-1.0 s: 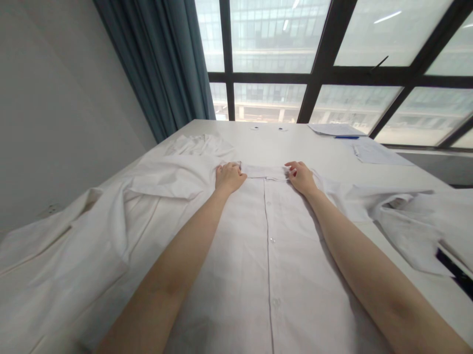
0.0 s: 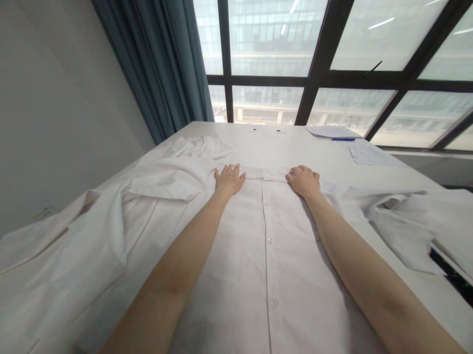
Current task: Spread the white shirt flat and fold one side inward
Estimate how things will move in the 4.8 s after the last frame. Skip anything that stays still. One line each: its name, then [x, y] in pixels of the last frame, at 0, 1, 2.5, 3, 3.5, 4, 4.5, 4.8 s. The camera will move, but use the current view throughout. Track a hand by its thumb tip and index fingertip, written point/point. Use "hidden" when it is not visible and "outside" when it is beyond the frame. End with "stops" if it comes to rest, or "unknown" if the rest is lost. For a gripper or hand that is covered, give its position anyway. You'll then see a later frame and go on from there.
white button-up shirt: [266, 243] [267, 243] [263, 267] outside [278, 335] [267, 295] [268, 287] [267, 286]
left hand: [244, 173]/[239, 165] [266, 185]/[266, 175] [268, 202]/[269, 191] [273, 259]/[286, 248] outside/[277, 328] [202, 319]/[219, 287] [198, 297]/[210, 278] [197, 304]/[214, 289]
right hand: [289, 175]/[290, 171] [289, 175]/[286, 171] [420, 218]/[419, 221] [379, 282]/[342, 256] [331, 287]/[307, 276] [337, 216]/[333, 209] [342, 215]/[333, 210] [344, 216]/[333, 210]

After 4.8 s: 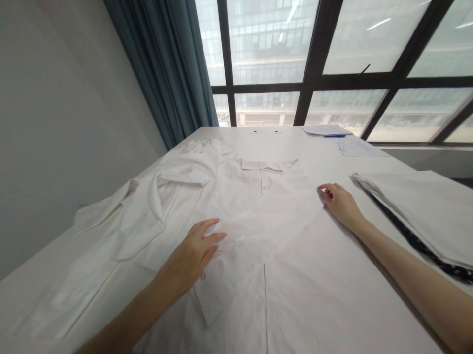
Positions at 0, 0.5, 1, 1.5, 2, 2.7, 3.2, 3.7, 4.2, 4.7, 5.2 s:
white button-up shirt: [264, 241] [264, 238] [265, 233] [266, 231] [265, 232] [266, 233] [266, 233] [267, 233] [264, 232] [265, 235] [265, 238]
left hand: [215, 243]/[225, 238] [231, 287]/[237, 284] [233, 282]/[242, 288] [227, 284]/[252, 270] [217, 251]/[225, 236] [206, 242]/[219, 235] [238, 301]/[262, 273] [240, 304]/[261, 268] [230, 271]/[244, 245] [234, 277]/[242, 243] [219, 247]/[217, 240]
right hand: [325, 193]/[317, 190] [313, 178]/[308, 177] [297, 161]/[296, 164] [294, 175]/[292, 173] [303, 174]/[301, 168] [299, 186]/[298, 179] [284, 189]/[280, 182] [294, 175]/[296, 169] [272, 204]/[265, 189] [294, 207]/[289, 193] [316, 193]/[312, 187]

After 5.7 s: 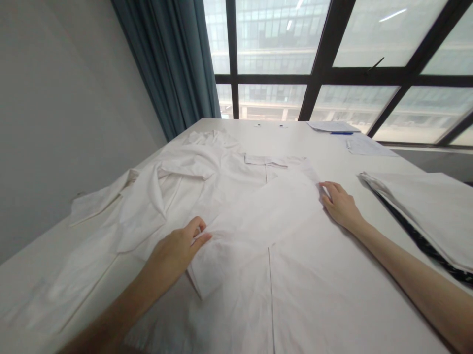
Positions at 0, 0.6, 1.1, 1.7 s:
left hand: [208, 234]/[204, 235] [226, 267]/[228, 272] [228, 265]/[230, 276] [233, 270]/[253, 253]
right hand: [323, 194]/[319, 185] [308, 203]/[297, 194] [306, 204]/[297, 192] [293, 216]/[274, 207]

